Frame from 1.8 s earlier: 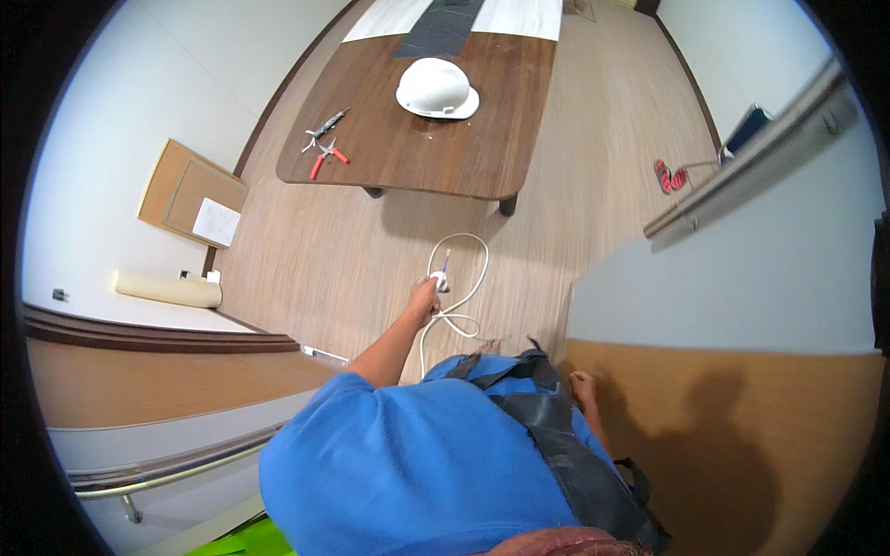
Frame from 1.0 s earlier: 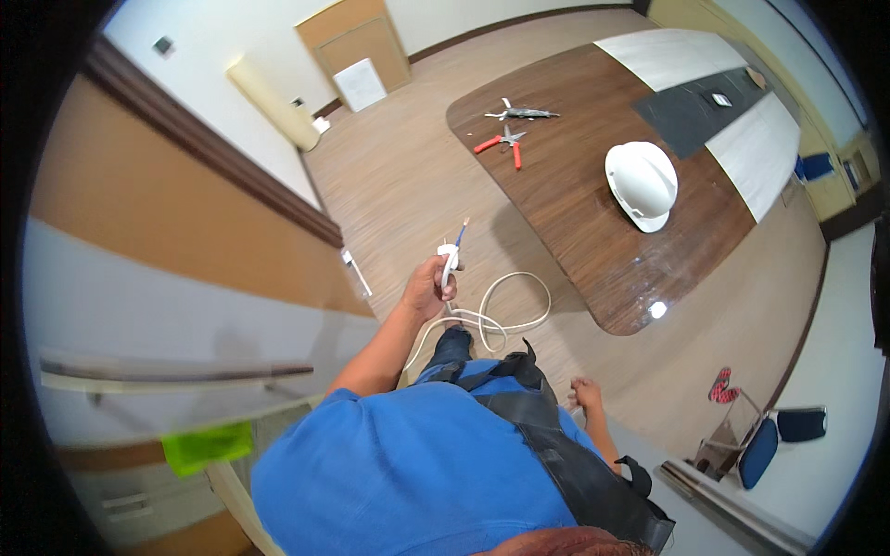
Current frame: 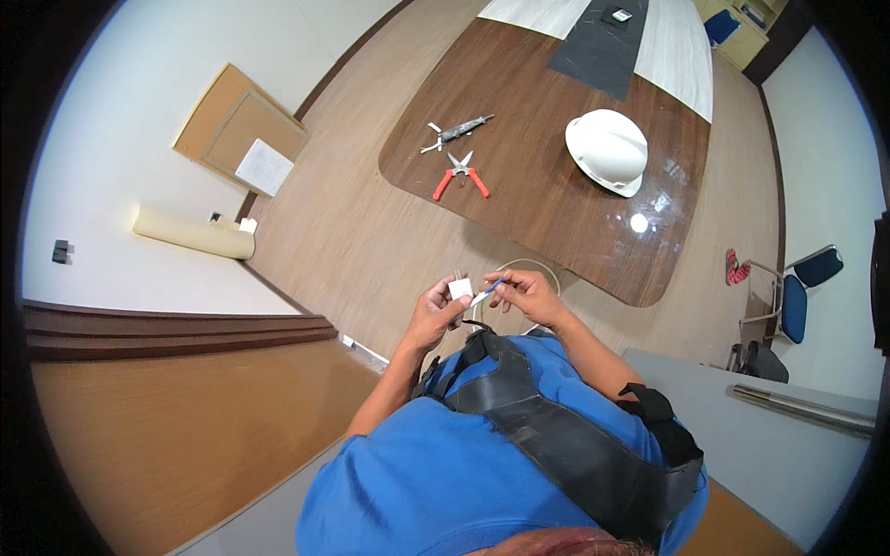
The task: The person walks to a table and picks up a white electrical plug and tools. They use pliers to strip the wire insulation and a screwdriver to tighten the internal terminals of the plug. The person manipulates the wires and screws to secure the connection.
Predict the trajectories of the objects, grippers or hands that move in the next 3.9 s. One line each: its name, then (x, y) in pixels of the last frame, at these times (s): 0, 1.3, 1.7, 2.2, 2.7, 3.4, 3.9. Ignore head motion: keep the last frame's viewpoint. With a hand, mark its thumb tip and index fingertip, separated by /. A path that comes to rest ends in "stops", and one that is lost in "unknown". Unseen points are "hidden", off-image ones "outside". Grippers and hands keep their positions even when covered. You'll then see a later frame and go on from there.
white electrical plug (pin body): (460, 288) (398, 346) (419, 366) (428, 365) (436, 340) (528, 322) (591, 324)
white cable with stripped end: (481, 296) (420, 357) (444, 374) (455, 374) (458, 358) (532, 341) (589, 342)
red-handled pliers: (460, 171) (456, 168) (470, 182) (464, 138) (496, 167) (731, 258) (787, 217)
gray utility knife and screwdriver bunch: (464, 128) (464, 128) (464, 128) (454, 133) (488, 141) (752, 240) (803, 216)
left hand: (468, 297)/(465, 277) (401, 343)/(406, 343) (422, 363)/(425, 363) (431, 361)/(433, 363) (442, 335)/(441, 338) (534, 325)/(532, 322) (594, 322)/(587, 322)
right hand: (496, 289)/(485, 279) (470, 182)/(479, 169) (479, 182)/(479, 173) (478, 132)/(468, 117) (503, 172)/(499, 157) (726, 249)/(724, 243) (786, 212)/(781, 210)

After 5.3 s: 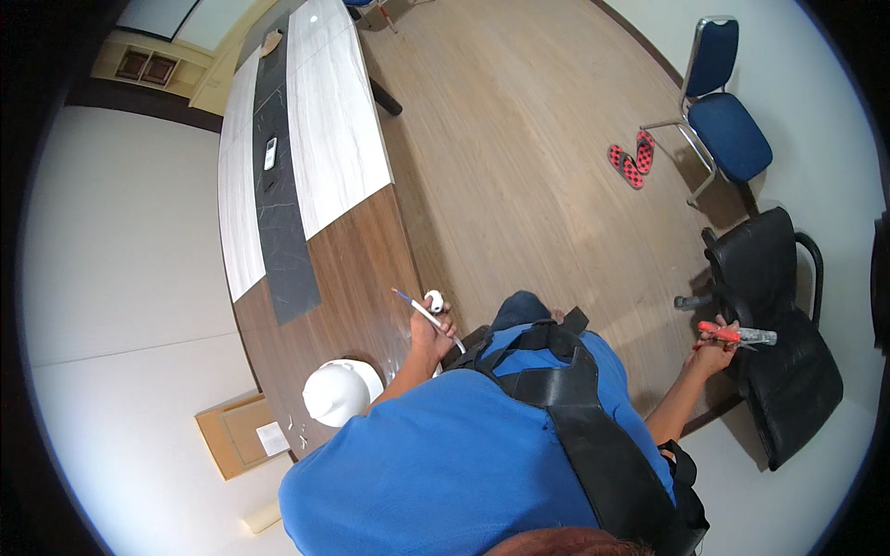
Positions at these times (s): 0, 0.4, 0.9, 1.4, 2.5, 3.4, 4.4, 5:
white electrical plug (pin body): (434, 302) (422, 202) (406, 139) (401, 130) (388, 74) (355, 39) (360, 29) (395, 30)
white cable with stripped end: (428, 316) (419, 216) (406, 147) hidden (381, 80) hidden (365, 29) (404, 43)
red-handled pliers: (729, 335) (680, 186) (571, 15) outside outside outside outside outside
gray utility knife and screwdriver bunch: (756, 336) (691, 145) outside outside outside outside hidden hidden
blue chair with metal frame: (364, 6) (364, 6) (364, 6) (364, 6) (364, 6) outside outside outside
left hand: (428, 297)/(437, 299) (416, 199)/(426, 203) (403, 134)/(414, 140) (408, 123)/(403, 135) (391, 67)/(388, 80) (358, 29)/(350, 40) (362, 22)/(361, 34) (396, 22)/(394, 36)
right hand: (736, 325)/(725, 320) (681, 165)/(678, 163) (559, 1)/(562, 4) outside outside outside outside outside

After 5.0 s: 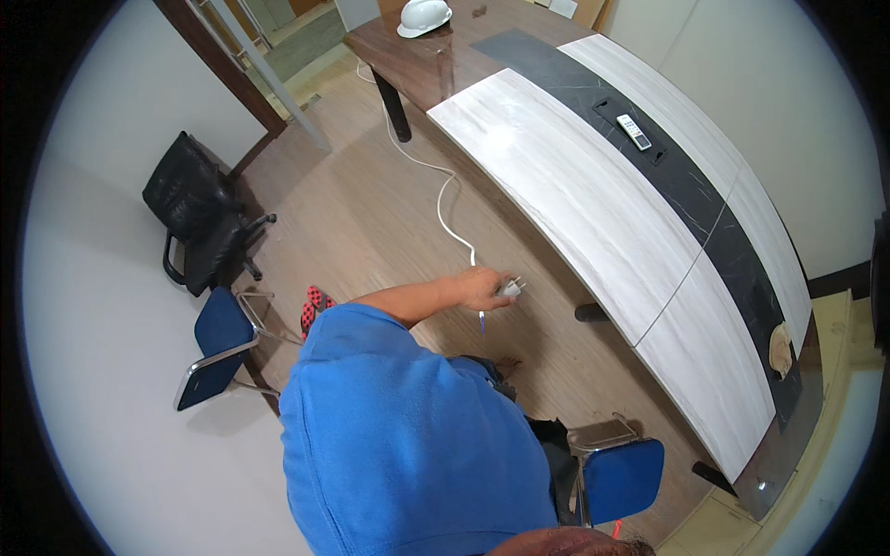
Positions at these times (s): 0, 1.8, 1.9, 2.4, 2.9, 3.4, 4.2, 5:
white electrical plug (pin body): (510, 289) (510, 302) (506, 294) (459, 190) (391, 130) (365, 90) (387, 57) (379, 40)
white cable with stripped end: (470, 250) (482, 251) (476, 242) (439, 161) (381, 111) (356, 79) (368, 73) (371, 57)
red-handled pliers: (616, 530) (464, 488) (468, 485) (488, 486) (447, 431) (401, 349) (331, 268) (271, 248)
gray utility knife and screwdriver bunch: hidden (479, 505) (483, 504) (490, 505) (440, 447) (389, 361) (328, 279) (280, 257)
blue chair with metal frame: (619, 481) (528, 434) (532, 429) (532, 414) (504, 382) (468, 325) (418, 256) (372, 221)
left hand: (511, 302)/(510, 282) (497, 303)/(506, 281) (500, 305)/(513, 283) (449, 197)/(467, 185) (384, 136)/(400, 125) (358, 94)/(372, 88) (385, 58)/(390, 60) (382, 41)/(383, 44)
right hand: (587, 432)/(588, 435) (460, 468)/(459, 479) (466, 475)/(465, 489) (476, 466)/(469, 469) (440, 407)/(433, 411) (399, 325)/(388, 330) (333, 248)/(327, 258) (264, 244)/(267, 265)

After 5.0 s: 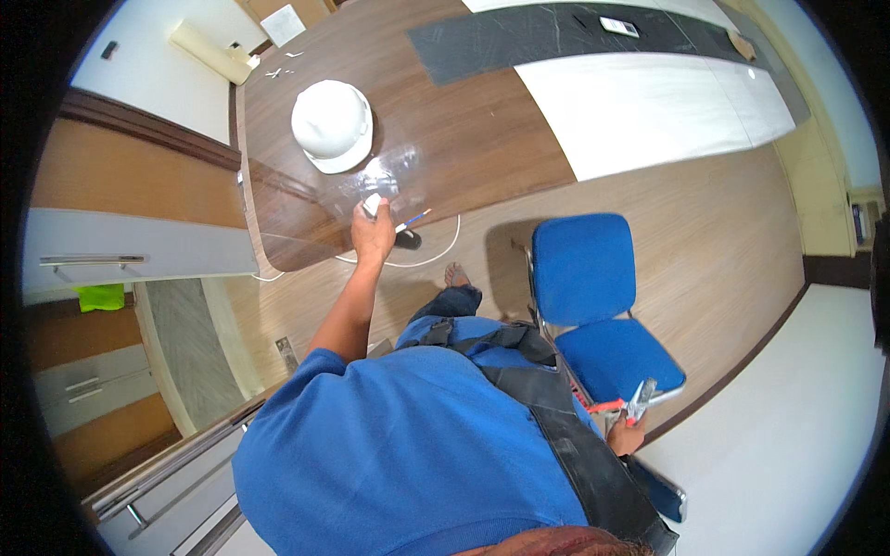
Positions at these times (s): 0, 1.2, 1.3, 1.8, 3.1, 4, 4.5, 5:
white electrical plug (pin body): (373, 204) (401, 209) (409, 205) (405, 198) (375, 205) (368, 208) (394, 191) (451, 163)
white cable with stripped end: (400, 228) (439, 218) (444, 213) (444, 206) (401, 201) (402, 207) (430, 200) (473, 171)
red-handled pliers: (626, 406) (537, 107) (536, 111) (526, 109) hidden (524, 103) stops
gray utility knife and screwdriver bunch: (644, 395) (528, 97) (524, 101) (508, 98) hidden (505, 97) stops
left hand: (386, 200)/(376, 202) (410, 200)/(391, 208) (419, 198)/(397, 205) (417, 191)/(393, 197) (382, 199)/(361, 207) (375, 201)/(357, 209) (407, 183)/(387, 190) (463, 160)/(437, 162)
right hand: (624, 413)/(644, 409) (555, 114)/(550, 104) (553, 116)/(548, 106) (539, 111)/(535, 96) (340, 54)/(337, 46) (387, 62)/(390, 57) (454, 86)/(451, 86) (493, 115)/(486, 109)

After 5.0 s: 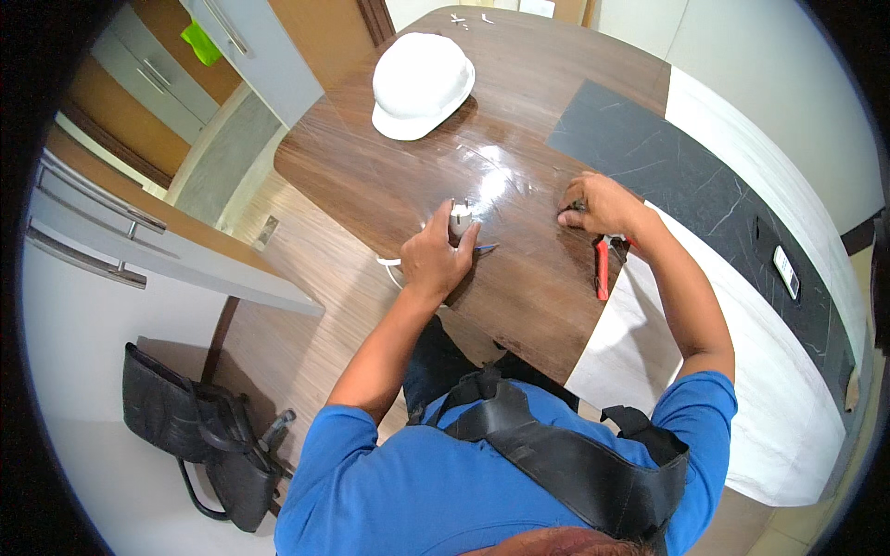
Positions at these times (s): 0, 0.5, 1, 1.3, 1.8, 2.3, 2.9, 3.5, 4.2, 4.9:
white electrical plug (pin body): (460, 218) (460, 220) (468, 218) (465, 217) (447, 209) (491, 220) (525, 252) (514, 260) (522, 266) (542, 261)
white cable with stripped end: (474, 250) (460, 248) (465, 247) (464, 246) (468, 246) (510, 258) (532, 290) (521, 301) (528, 302) (532, 305)
left hand: (476, 229)/(450, 202) (474, 230)/(450, 207) (482, 230)/(457, 203) (476, 231)/(451, 205) (462, 216)/(435, 198) (506, 228)/(495, 210) (539, 264)/(524, 235) (512, 263)/(523, 255) (529, 278)/(522, 248) (524, 265)/(522, 262)
right hand: (567, 219)/(568, 208) (572, 213)/(573, 210) (545, 66)/(549, 57) (544, 86)/(539, 81) (603, 185)/(603, 180) (564, 252)/(554, 243) (561, 254)/(546, 255) (565, 249)/(559, 260) (551, 269)/(546, 249) (563, 279)/(543, 243)

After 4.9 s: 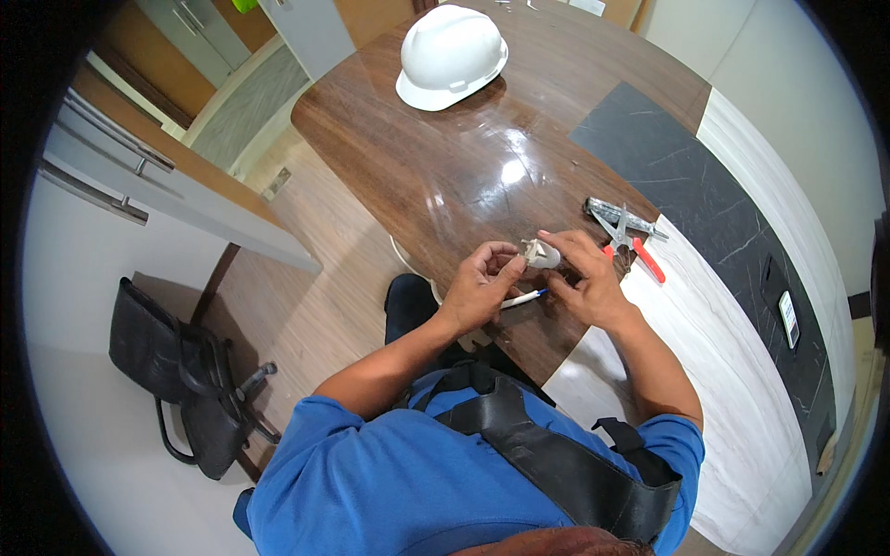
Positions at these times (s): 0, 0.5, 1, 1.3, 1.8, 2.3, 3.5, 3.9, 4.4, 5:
white electrical plug (pin body): (540, 254) (531, 270) (524, 270) (525, 270) (535, 276) (532, 283) (503, 243) (505, 242) (505, 234) (523, 247)
white cable with stripped end: (521, 299) (521, 310) (521, 297) (520, 296) (448, 306) (449, 304) (503, 277) (502, 277) (499, 275) (505, 293)
left hand: (520, 256)/(520, 252) (513, 259)/(523, 283) (510, 252)/(524, 271) (508, 250)/(526, 272) (518, 260)/(528, 274) (518, 266)/(528, 276) (486, 226)/(494, 261) (489, 225)/(501, 254) (485, 218)/(491, 252) (503, 223)/(504, 259)
right hand: (559, 277)/(543, 237) (548, 291)/(534, 255) (541, 289)/(531, 255) (543, 285)/(530, 254) (534, 294)/(531, 253) (530, 305)/(523, 267) (569, 265)/(575, 237) (566, 262)/(580, 232) (566, 267)/(567, 267) (536, 279)/(513, 289)

